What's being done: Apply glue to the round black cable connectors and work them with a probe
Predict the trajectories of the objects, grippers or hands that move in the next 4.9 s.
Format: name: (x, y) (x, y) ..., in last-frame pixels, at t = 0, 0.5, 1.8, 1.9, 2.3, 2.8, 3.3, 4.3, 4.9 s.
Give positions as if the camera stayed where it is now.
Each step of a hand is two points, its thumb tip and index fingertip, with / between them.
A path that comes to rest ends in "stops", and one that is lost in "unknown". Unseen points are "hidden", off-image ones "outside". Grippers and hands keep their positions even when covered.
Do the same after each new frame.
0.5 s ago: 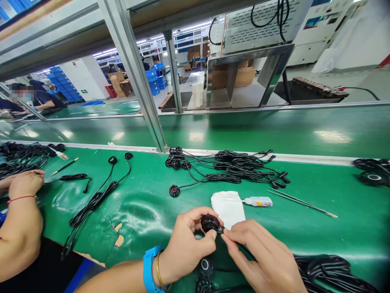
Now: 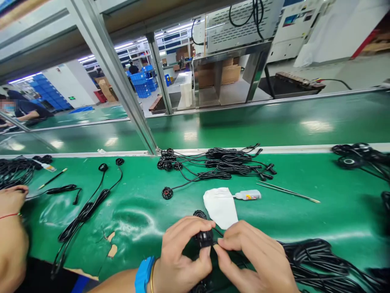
black cable with round connector: (205, 238) (201, 229) (201, 214) (202, 215) (201, 217) (203, 218) (202, 221) (203, 222) (206, 223)
long metal tweezers: (288, 192) (288, 192) (218, 244) (217, 264) (225, 221) (226, 236) (215, 241) (218, 233) (273, 226)
left hand: (204, 244)/(216, 230) (210, 243)/(208, 219) (209, 225)/(207, 212) (208, 226)/(207, 211) (208, 227)/(209, 216) (213, 226)/(210, 217) (212, 235)/(215, 229) (214, 234)/(218, 227) (214, 240)/(214, 215)
right hand: (222, 244)/(225, 253) (222, 243)/(224, 253) (225, 247)/(215, 239) (219, 264)/(211, 250) (218, 217)/(215, 216) (220, 228)/(211, 228) (216, 231)/(204, 234) (215, 229)/(207, 229) (253, 218)/(245, 214)

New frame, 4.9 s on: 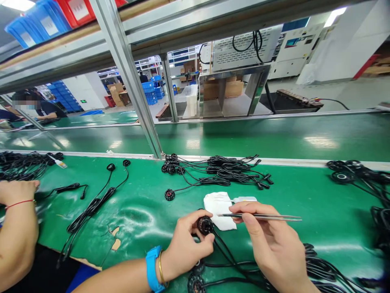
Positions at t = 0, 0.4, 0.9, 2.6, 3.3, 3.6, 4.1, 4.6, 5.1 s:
black cable with round connector: (205, 225) (206, 229) (205, 226) (202, 217) (202, 217) (202, 217) (202, 217) (202, 217) hidden
black cable with round connector: (169, 195) (169, 195) (169, 195) (170, 194) (169, 182) (166, 178) (180, 187) (197, 205) (201, 206)
long metal tweezers: (261, 216) (283, 214) (309, 212) stops
left hand: (213, 238)/(214, 216) (215, 243)/(215, 220) (214, 241)/(214, 217) (175, 193)/(168, 180) (169, 187)/(169, 179) (167, 182)/(166, 173) (181, 195)/(182, 182) (198, 215)/(200, 198) (201, 213)/(203, 197)
right hand: (247, 216)/(240, 212) (261, 196)/(261, 193) (257, 197)/(258, 198) unknown

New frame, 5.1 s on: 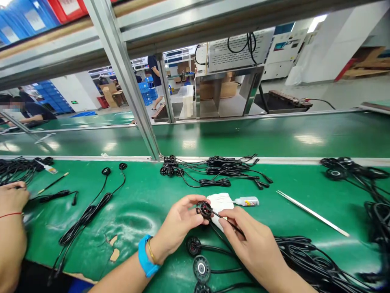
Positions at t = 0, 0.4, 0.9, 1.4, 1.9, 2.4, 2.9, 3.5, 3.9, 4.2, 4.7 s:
black cable with round connector: (204, 210) (207, 214) (209, 217) (211, 218) (211, 219) (212, 217) (207, 220) stops
left hand: (205, 218)/(205, 200) (208, 223)/(211, 203) (209, 226)/(211, 206) (211, 226)/(213, 206) (211, 227)/(213, 207) (212, 223)/(214, 204) (215, 226)/(214, 213) (215, 223)/(212, 212) (211, 223)/(213, 207) (216, 227)/(216, 209) (214, 227)/(214, 209)
right hand: (224, 222)/(221, 220) (229, 226)/(223, 220) (230, 227)/(223, 225) (231, 226)/(227, 228) (226, 230)/(222, 229) (225, 229)/(221, 230) (219, 232)/(216, 232) (221, 230)/(219, 234) stops

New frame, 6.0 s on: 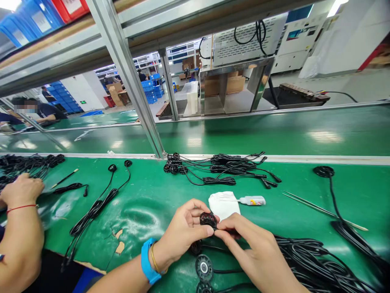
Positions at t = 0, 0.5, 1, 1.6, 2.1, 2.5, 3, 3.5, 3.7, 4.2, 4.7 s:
small white glue bottle: (253, 201) (253, 201) (258, 201) (260, 194) (263, 197) (268, 198) (265, 211) (264, 215) (264, 218) (264, 223) (271, 200)
left hand: (217, 232)/(209, 215) (219, 229)/(212, 215) (219, 229)/(211, 214) (216, 226)/(209, 211) (216, 222)/(208, 211) (216, 222)/(207, 211) (216, 222)/(207, 212) (217, 221)/(208, 212) (216, 221)/(208, 212) (217, 223)/(208, 212) (218, 225)/(211, 213)
right hand: (220, 229)/(220, 232) (228, 219)/(228, 221) (251, 200)/(248, 197) (250, 194)/(248, 192) (251, 199)/(252, 193) (256, 198)/(255, 195) (254, 213)/(251, 208) (253, 216)/(252, 211) (252, 219)/(252, 215) (252, 223)/(250, 219) (260, 202)/(258, 191)

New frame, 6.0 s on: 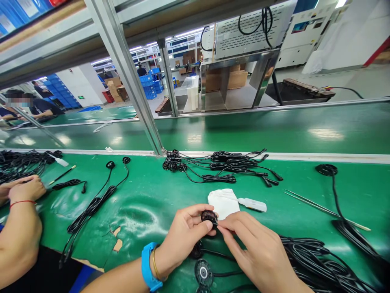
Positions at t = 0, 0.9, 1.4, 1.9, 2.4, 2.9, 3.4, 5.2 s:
black cable with round connector: (209, 218) (207, 223) (205, 223) (204, 211) (207, 217) (209, 221) (206, 227) (208, 218)
long metal tweezers: (327, 210) (327, 210) (327, 210) outside (321, 186) (251, 232) (226, 243) hidden
left hand: (217, 223)/(217, 210) (209, 233)/(215, 217) (210, 231)/(211, 215) (213, 215)/(205, 202) (217, 228)/(214, 213) (216, 233)/(219, 221) (218, 242)/(222, 235) (221, 234)/(214, 211)
right hand: (226, 228)/(220, 230) (226, 232)/(223, 237) (227, 233)/(226, 239) (291, 190)/(287, 190) (305, 181)/(302, 185) (235, 229)/(235, 229) (222, 237)/(211, 245) unknown

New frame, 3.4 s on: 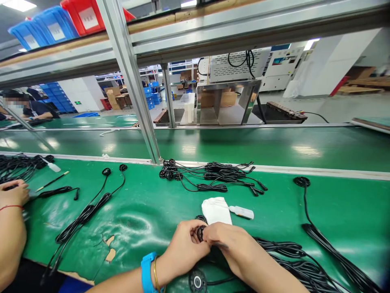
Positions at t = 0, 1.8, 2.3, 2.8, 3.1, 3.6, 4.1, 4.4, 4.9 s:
black cable with round connector: (200, 234) (202, 225) (202, 225) (201, 225) (202, 227) (196, 237) stops
long metal tweezers: (218, 243) hidden hidden (264, 209) stops
left hand: (211, 247)/(215, 240) (214, 239)/(208, 219) unknown

